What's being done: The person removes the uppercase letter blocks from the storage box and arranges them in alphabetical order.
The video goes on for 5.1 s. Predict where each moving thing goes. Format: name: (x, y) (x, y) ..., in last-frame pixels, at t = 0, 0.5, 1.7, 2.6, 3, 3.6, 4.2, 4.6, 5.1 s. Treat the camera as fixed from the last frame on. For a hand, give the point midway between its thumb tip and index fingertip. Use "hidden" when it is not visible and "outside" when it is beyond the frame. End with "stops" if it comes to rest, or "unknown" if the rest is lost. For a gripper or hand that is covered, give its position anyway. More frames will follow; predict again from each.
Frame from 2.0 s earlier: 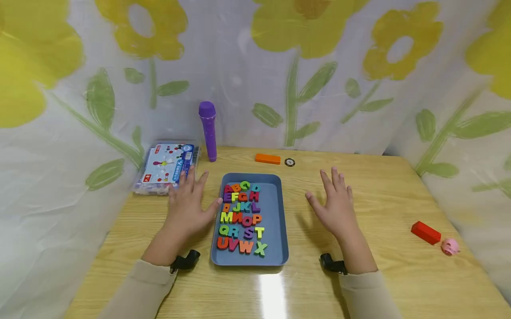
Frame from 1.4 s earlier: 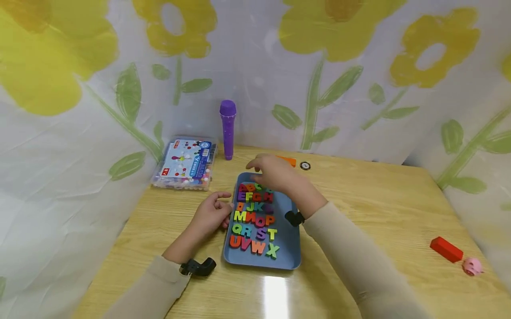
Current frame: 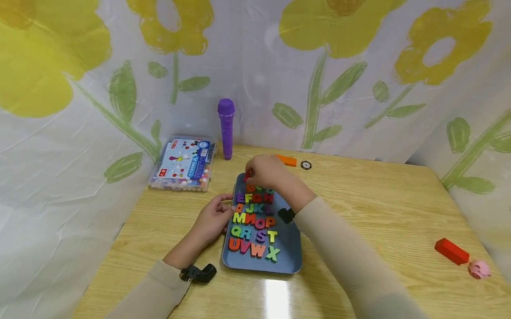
red letter A block: (248, 176) (309, 175) hidden (306, 186) stops
orange letter B block: (251, 189) (251, 189) (251, 189) (250, 187) (283, 163) (317, 186) stops
right hand: (243, 179) (302, 177) (264, 168) (244, 187) (277, 166) (310, 187) (309, 182) (272, 176) (257, 189)

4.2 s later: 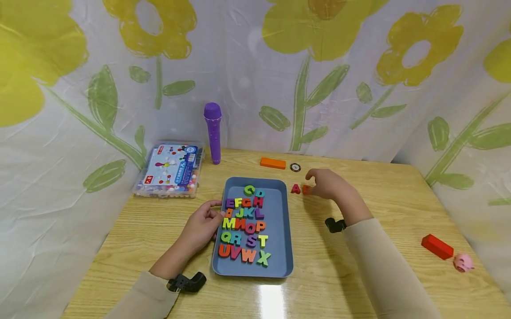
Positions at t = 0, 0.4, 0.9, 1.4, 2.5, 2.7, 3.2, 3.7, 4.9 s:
green letter C block: (249, 190) (249, 190) (249, 190) (245, 191) (319, 188) stops
right hand: (298, 184) (261, 179) (247, 193) (242, 193) (312, 187) (312, 188) (312, 190) (313, 191) (258, 190)

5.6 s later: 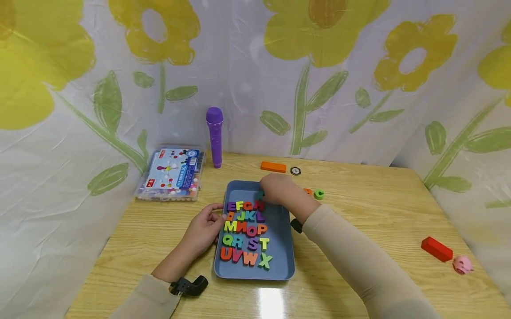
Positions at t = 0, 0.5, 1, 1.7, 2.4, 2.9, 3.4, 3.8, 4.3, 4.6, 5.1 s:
teal letter D block: (262, 194) (267, 184) (326, 182) (331, 195) stops
purple letter E block: (232, 206) (232, 206) (232, 206) (232, 206) (232, 206) (232, 206) (232, 206) (231, 206) (231, 205) (232, 201) (276, 175)
right hand: (259, 197) (265, 186) (317, 184) (324, 196) (323, 196) (324, 189) (258, 179) (228, 203) (226, 205) (228, 201) (271, 178)

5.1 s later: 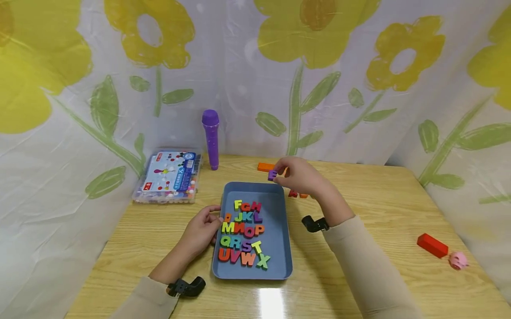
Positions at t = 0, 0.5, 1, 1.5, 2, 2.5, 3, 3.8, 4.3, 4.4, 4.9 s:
purple letter E block: (272, 175) (296, 200) stops
yellow letter F block: (237, 204) (237, 204) (237, 204) (237, 204) (237, 204) (238, 204) (236, 204) (296, 187) (303, 203) stops
right hand: (267, 179) (291, 201) (289, 204) (289, 199) (245, 184) (234, 203) (231, 204) (290, 187) (299, 201) stops

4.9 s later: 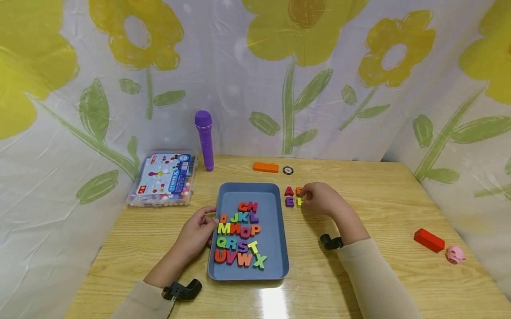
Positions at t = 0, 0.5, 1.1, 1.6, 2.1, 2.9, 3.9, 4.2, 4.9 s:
red-orange letter G block: (243, 207) (243, 207) (241, 205) (242, 204) (251, 191) (313, 201) hidden hidden (312, 204)
right hand: (296, 198) (257, 186) (236, 206) (238, 205) (247, 194) (306, 201) (293, 192) (260, 184) (247, 203)

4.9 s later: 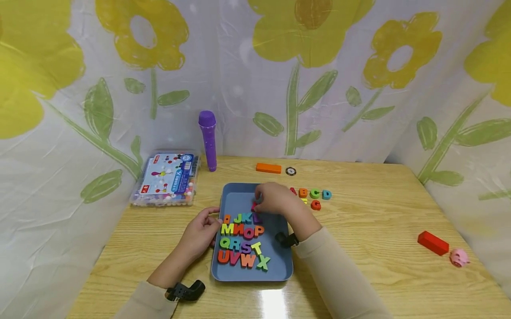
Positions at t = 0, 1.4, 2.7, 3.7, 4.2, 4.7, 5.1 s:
crimson letter H block: (255, 206) (299, 183) (328, 205) stops
orange letter I block: (227, 219) (227, 219) (227, 219) (227, 219) (223, 212) stops
blue plastic tray: (252, 231) (252, 231) (252, 231) (253, 231) (248, 222) stops
right hand: (250, 204) (293, 187) (322, 207) (236, 201) (221, 209) stops

